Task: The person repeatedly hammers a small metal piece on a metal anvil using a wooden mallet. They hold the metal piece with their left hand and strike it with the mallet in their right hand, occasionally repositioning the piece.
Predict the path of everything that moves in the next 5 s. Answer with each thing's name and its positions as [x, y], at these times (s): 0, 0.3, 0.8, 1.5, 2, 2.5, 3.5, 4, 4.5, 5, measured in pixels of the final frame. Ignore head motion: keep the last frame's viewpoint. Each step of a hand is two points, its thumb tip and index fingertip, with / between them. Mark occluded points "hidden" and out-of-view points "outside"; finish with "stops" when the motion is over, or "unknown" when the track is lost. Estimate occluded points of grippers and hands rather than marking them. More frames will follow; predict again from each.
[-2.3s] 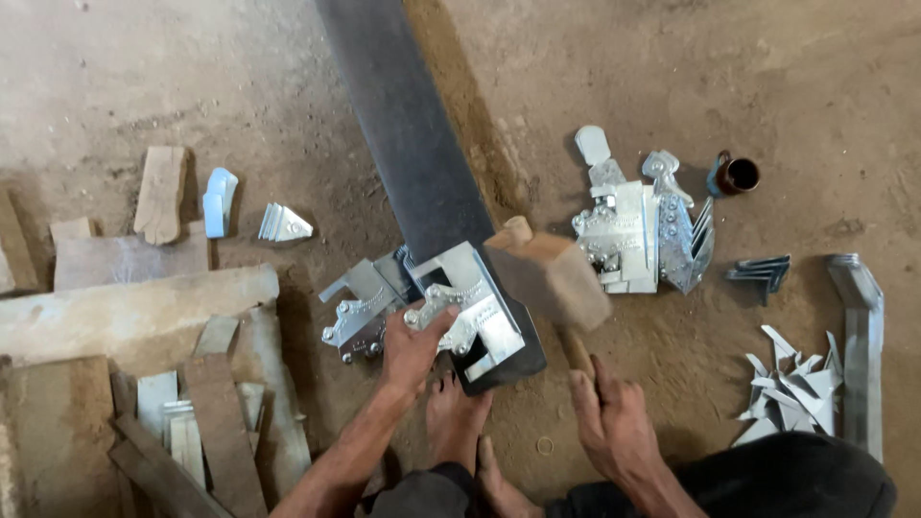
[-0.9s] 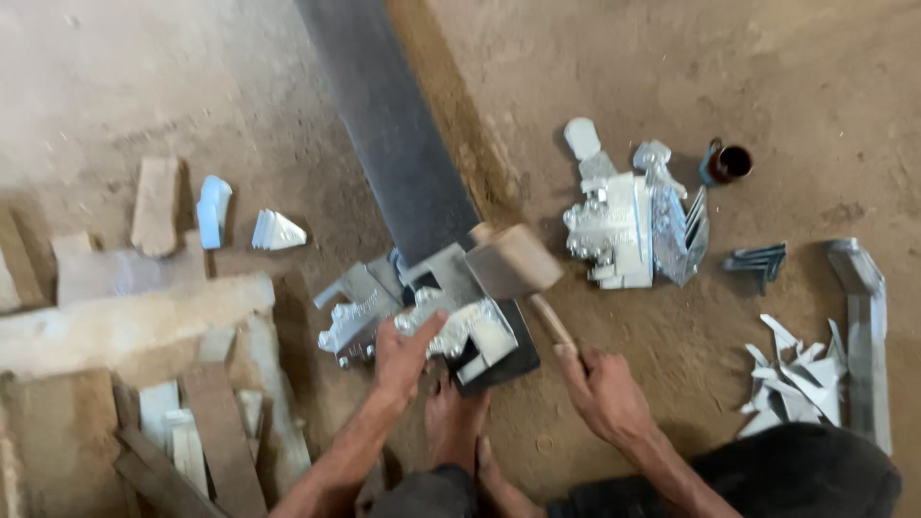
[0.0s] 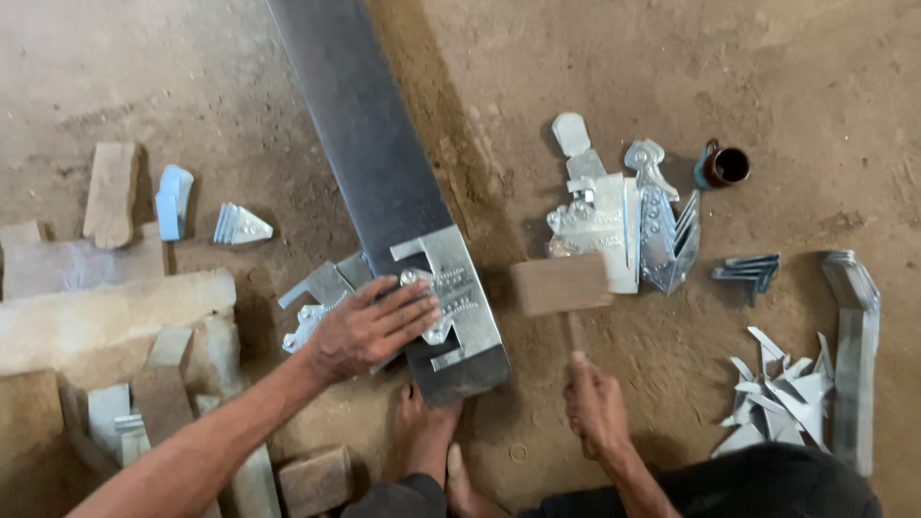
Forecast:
wooden mallet: [563, 288] [602, 268] [604, 225] [565, 261] [520, 250] [535, 305] [507, 283] [581, 373] [560, 368] [576, 351]
embossed metal latch plate: [443, 298] [448, 298] [453, 299] [443, 302] [447, 301] [448, 296] [449, 296] [426, 292] [599, 223] [599, 223]
left hand: [407, 329]/[433, 309] [408, 331]/[436, 312] [410, 332]/[436, 311] [414, 312]/[412, 321] [418, 304]/[408, 318] [419, 300]/[407, 313] [420, 301]/[409, 311] [415, 291]/[417, 291] [344, 311]/[283, 275] [300, 311]/[280, 283]
right hand: [584, 362]/[571, 391] [577, 342]/[570, 377] [574, 299]/[563, 330] [576, 360]/[565, 366] [562, 350]/[555, 370] [569, 405]/[574, 402] [549, 378]/[562, 381] [604, 459]/[622, 468] [589, 457]/[606, 468] [583, 414]/[599, 416]

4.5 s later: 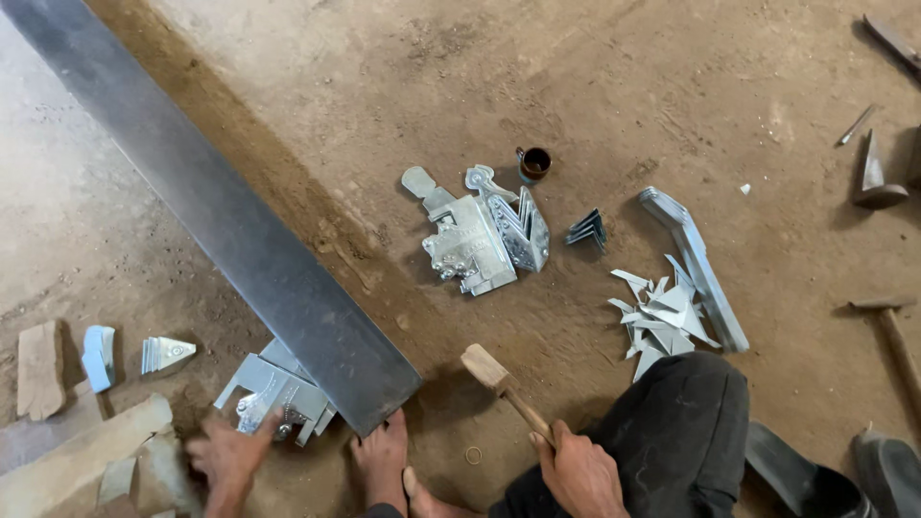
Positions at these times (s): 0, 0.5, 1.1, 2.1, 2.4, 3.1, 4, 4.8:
wooden mallet: [488, 370] [504, 352] [491, 356] [476, 304] [472, 290] [429, 320] [413, 296] [425, 287]
embossed metal latch plate: [269, 394] [239, 378] [333, 347] [350, 338] [354, 336] [354, 346] [358, 353] [361, 355]
left hand: [279, 394]/[214, 383] [229, 403]/[209, 388] [192, 355]/[242, 351] [223, 335]/[219, 333] [349, 329]/[342, 325] [347, 348]/[355, 341] [343, 354]/[340, 356] [350, 363]/[351, 358]
right hand: [538, 435]/[559, 440] [529, 404]/[546, 401] [364, 397]/[358, 375] unknown

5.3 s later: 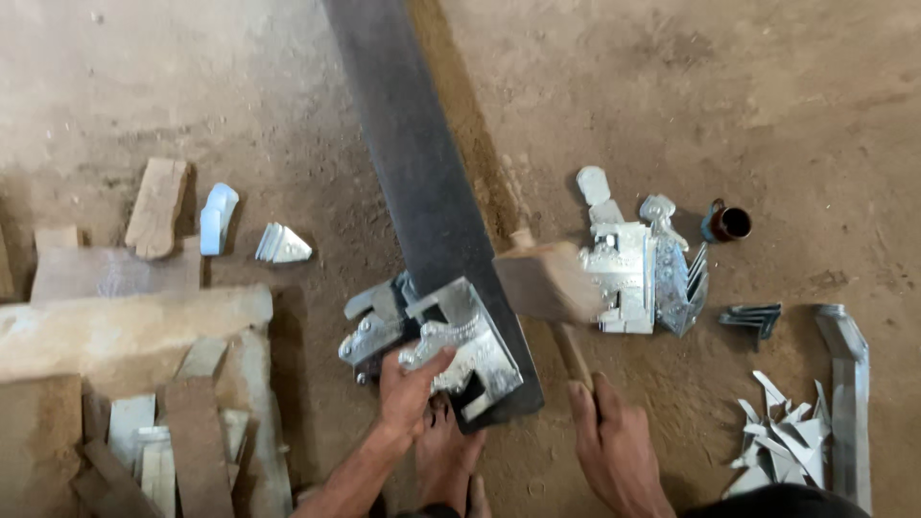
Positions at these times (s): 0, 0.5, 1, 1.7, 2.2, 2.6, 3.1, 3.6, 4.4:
wooden mallet: [548, 286] [577, 339] [565, 306] [574, 332] [569, 282] [550, 271] [599, 287] [605, 317] [531, 283]
embossed metal latch plate: [460, 347] [462, 349] [457, 341] [475, 328] [481, 327] [483, 327] [469, 333] stops
left hand: [449, 352]/[454, 343] [450, 355]/[451, 348] [452, 342]/[443, 328] [442, 359]/[468, 339] [443, 358]/[468, 338] [449, 352]/[468, 339] [440, 335]/[433, 349] [444, 335]/[433, 352] [448, 330]/[431, 356]
right hand: [575, 398]/[582, 395] [599, 442]/[603, 441] [600, 400]/[597, 424] [604, 387]/[587, 414] [586, 341]/[575, 368] [586, 329]/[576, 358] [585, 375]/[576, 390] [584, 403]/[580, 424] [569, 373]/[567, 382]

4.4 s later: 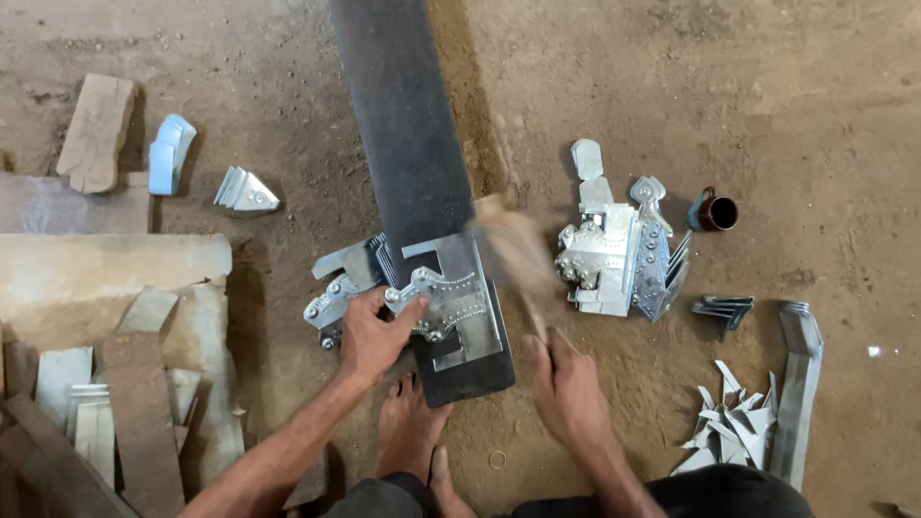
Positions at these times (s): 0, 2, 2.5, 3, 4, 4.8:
wooden mallet: [515, 255] hidden [576, 394] [564, 332] [558, 294] [555, 371]
embossed metal latch plate: [449, 302] [601, 244] stops
embossed metal latch plate: [345, 282] [345, 282] [333, 313] [440, 288] [443, 324] [444, 318]
left hand: [425, 297]/[405, 322] [331, 324]/[287, 297] [300, 321]/[297, 319] [432, 296]/[429, 292] [441, 327]/[447, 334] [436, 318]/[441, 320]

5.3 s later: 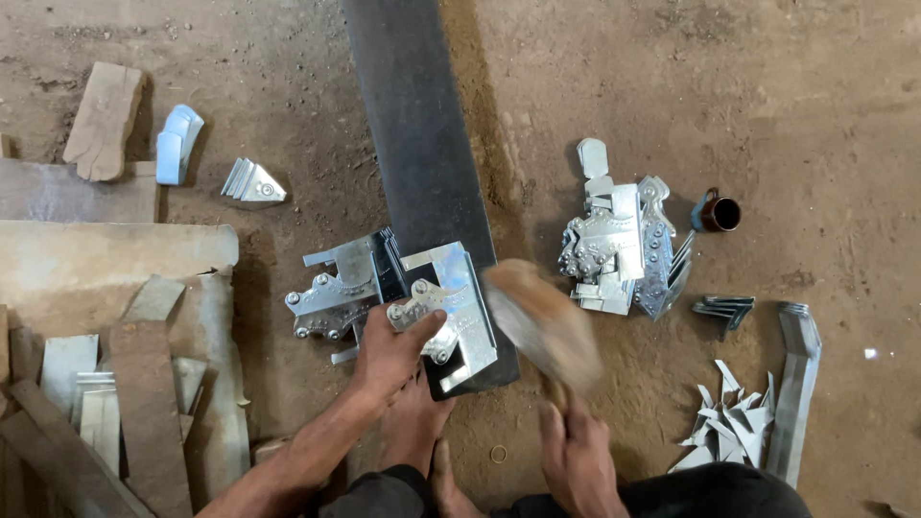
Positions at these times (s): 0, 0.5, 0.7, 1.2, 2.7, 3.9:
wooden mallet: [544, 328] [528, 296] [546, 316] [593, 341] [561, 285] [589, 271]
embossed metal latch plate: [446, 315] [445, 315] [447, 317] [446, 274] [461, 284] [450, 309]
left hand: [437, 320]/[444, 316] [435, 319]/[436, 314] [436, 321]/[440, 316] [453, 299]/[464, 279] [420, 318]/[451, 300] [427, 306]/[417, 307]
right hand: [551, 398]/[553, 392] [541, 374]/[542, 384] [549, 391]/[554, 391] [608, 416]/[593, 432] [580, 337]/[562, 362] [575, 357]/[559, 359]

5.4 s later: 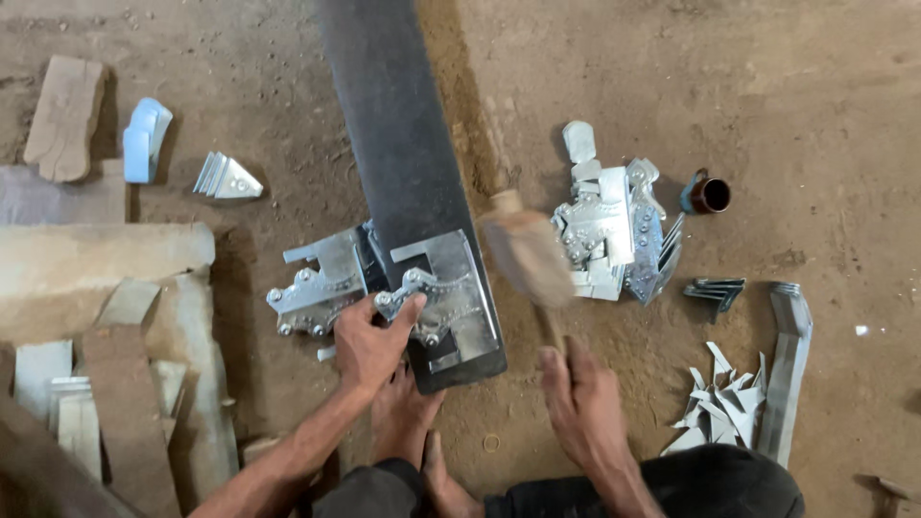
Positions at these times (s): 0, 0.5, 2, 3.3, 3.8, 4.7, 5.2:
wooden mallet: [528, 259] [547, 348] [549, 312] [526, 259] [547, 321] [526, 294] [559, 357]
embossed metal latch plate: [439, 301] [436, 303] [595, 245] stops
embossed metal latch plate: [319, 283] [319, 283] [423, 277] [438, 312] stops
left hand: [418, 300]/[404, 308] [408, 308]/[397, 310] [409, 280]/[397, 266] [430, 314]/[399, 299] [431, 315]/[437, 308] [422, 317]/[426, 312] [425, 317]/[423, 316]
right hand: [545, 355]/[544, 363] [567, 435]/[562, 439] [561, 411]/[565, 403] [551, 372]/[557, 340] [567, 428]/[577, 397] [534, 375]/[544, 338] [562, 430]/[576, 391]

